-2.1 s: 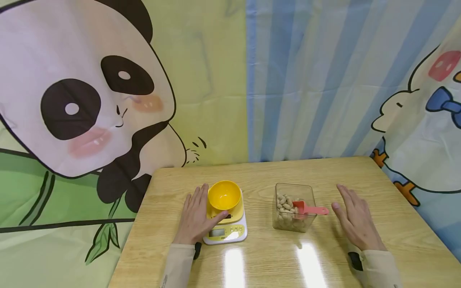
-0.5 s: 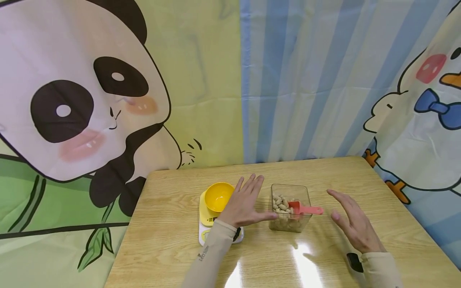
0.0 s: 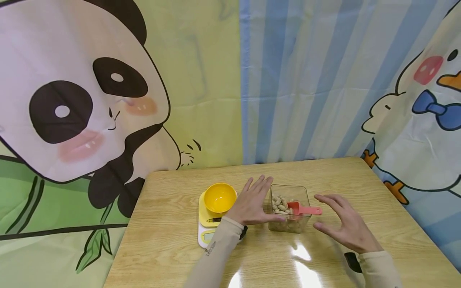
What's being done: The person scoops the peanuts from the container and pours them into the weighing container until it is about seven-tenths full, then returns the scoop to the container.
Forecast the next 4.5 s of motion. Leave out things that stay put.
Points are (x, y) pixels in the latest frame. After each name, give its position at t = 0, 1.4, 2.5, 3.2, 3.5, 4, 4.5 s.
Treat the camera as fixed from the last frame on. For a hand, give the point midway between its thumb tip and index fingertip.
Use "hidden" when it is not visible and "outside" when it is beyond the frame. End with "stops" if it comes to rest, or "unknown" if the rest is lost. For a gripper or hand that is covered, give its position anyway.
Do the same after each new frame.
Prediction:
pink plastic scoop: (300, 210) (300, 209) (296, 206) (297, 202) stops
right hand: (315, 212) (307, 214) (304, 207) (308, 202) stops

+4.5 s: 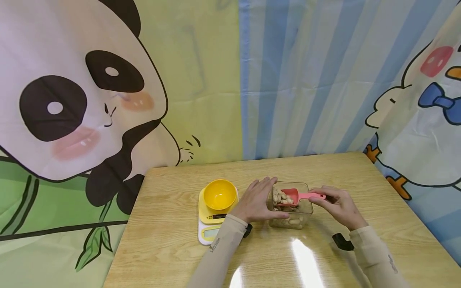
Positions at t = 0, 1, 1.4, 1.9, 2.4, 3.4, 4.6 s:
pink plastic scoop: (297, 197) (299, 196) (300, 197) (302, 196) (303, 195) (304, 193) (302, 184)
larger scoopful of peanuts: (283, 198) (286, 196) (287, 196) (289, 195) (289, 195) (290, 193) (289, 184)
left hand: (282, 197) (282, 197) (281, 197) (276, 193) (256, 189) (222, 188) (217, 194)
right hand: (310, 198) (316, 199) (316, 199) (319, 199) (320, 199) (320, 197) (319, 187)

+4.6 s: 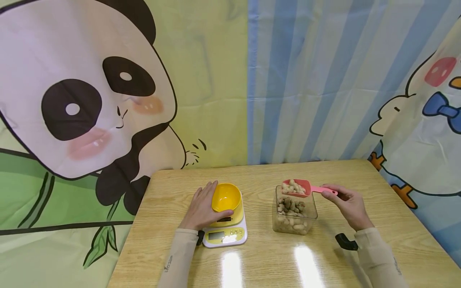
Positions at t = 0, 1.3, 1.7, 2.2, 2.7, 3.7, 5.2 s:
pink plastic scoop: (307, 189) (289, 169) (286, 163) (273, 164) (258, 169) (246, 182) (253, 173)
larger scoopful of peanuts: (293, 188) (275, 169) (273, 164) (260, 166) (247, 172) (237, 186) (226, 202)
right hand: (323, 192) (305, 170) (303, 165) (289, 163) (272, 167) (257, 177) (266, 169)

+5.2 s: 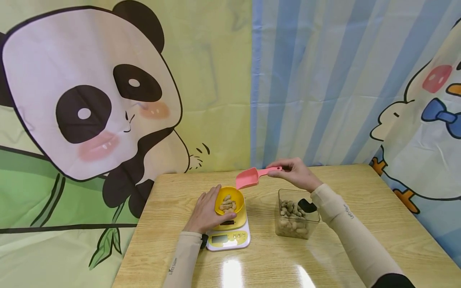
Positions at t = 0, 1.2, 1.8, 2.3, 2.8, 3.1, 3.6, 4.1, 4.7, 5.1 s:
pink plastic scoop: (256, 175) (284, 171) (299, 180) (311, 188) (313, 196) stops
right hand: (268, 172) (300, 170) (315, 180) (327, 189) (329, 196) (328, 197) stops

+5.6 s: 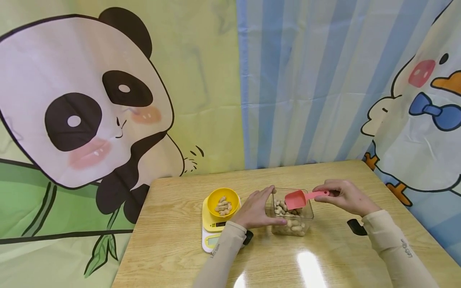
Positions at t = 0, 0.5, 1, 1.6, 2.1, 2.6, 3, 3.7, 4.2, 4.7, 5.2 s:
pink plastic scoop: (303, 198) (303, 202) (303, 201) (300, 204) (300, 205) (300, 204) (299, 204) (299, 206) (298, 205) stops
right hand: (315, 197) (314, 199) (313, 199) (308, 204) (308, 204) (309, 203) (308, 204) (309, 203) (307, 203) stops

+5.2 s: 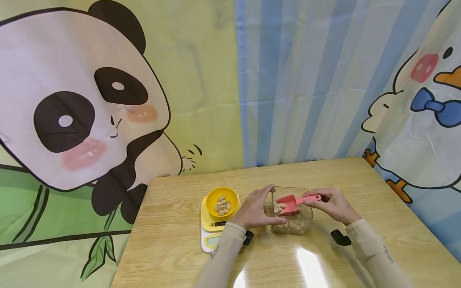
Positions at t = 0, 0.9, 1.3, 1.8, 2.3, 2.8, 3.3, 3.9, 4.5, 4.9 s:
pink plastic scoop: (295, 203) (300, 201) (301, 200) (303, 199) (305, 197) (306, 196) (305, 189) (305, 176) (288, 161) (272, 163)
smaller scoopful of peanuts: (279, 208) (280, 204) (282, 202) (284, 200) (285, 197) (287, 196) (286, 190) (285, 177) (268, 164) (253, 167)
left hand: (280, 203) (280, 203) (280, 203) (275, 199) (254, 193) (231, 193) (221, 197) (220, 200) stops
right hand: (304, 201) (312, 201) (314, 200) (315, 199) (317, 198) (319, 197) (319, 190) (317, 176) (300, 160) (283, 162)

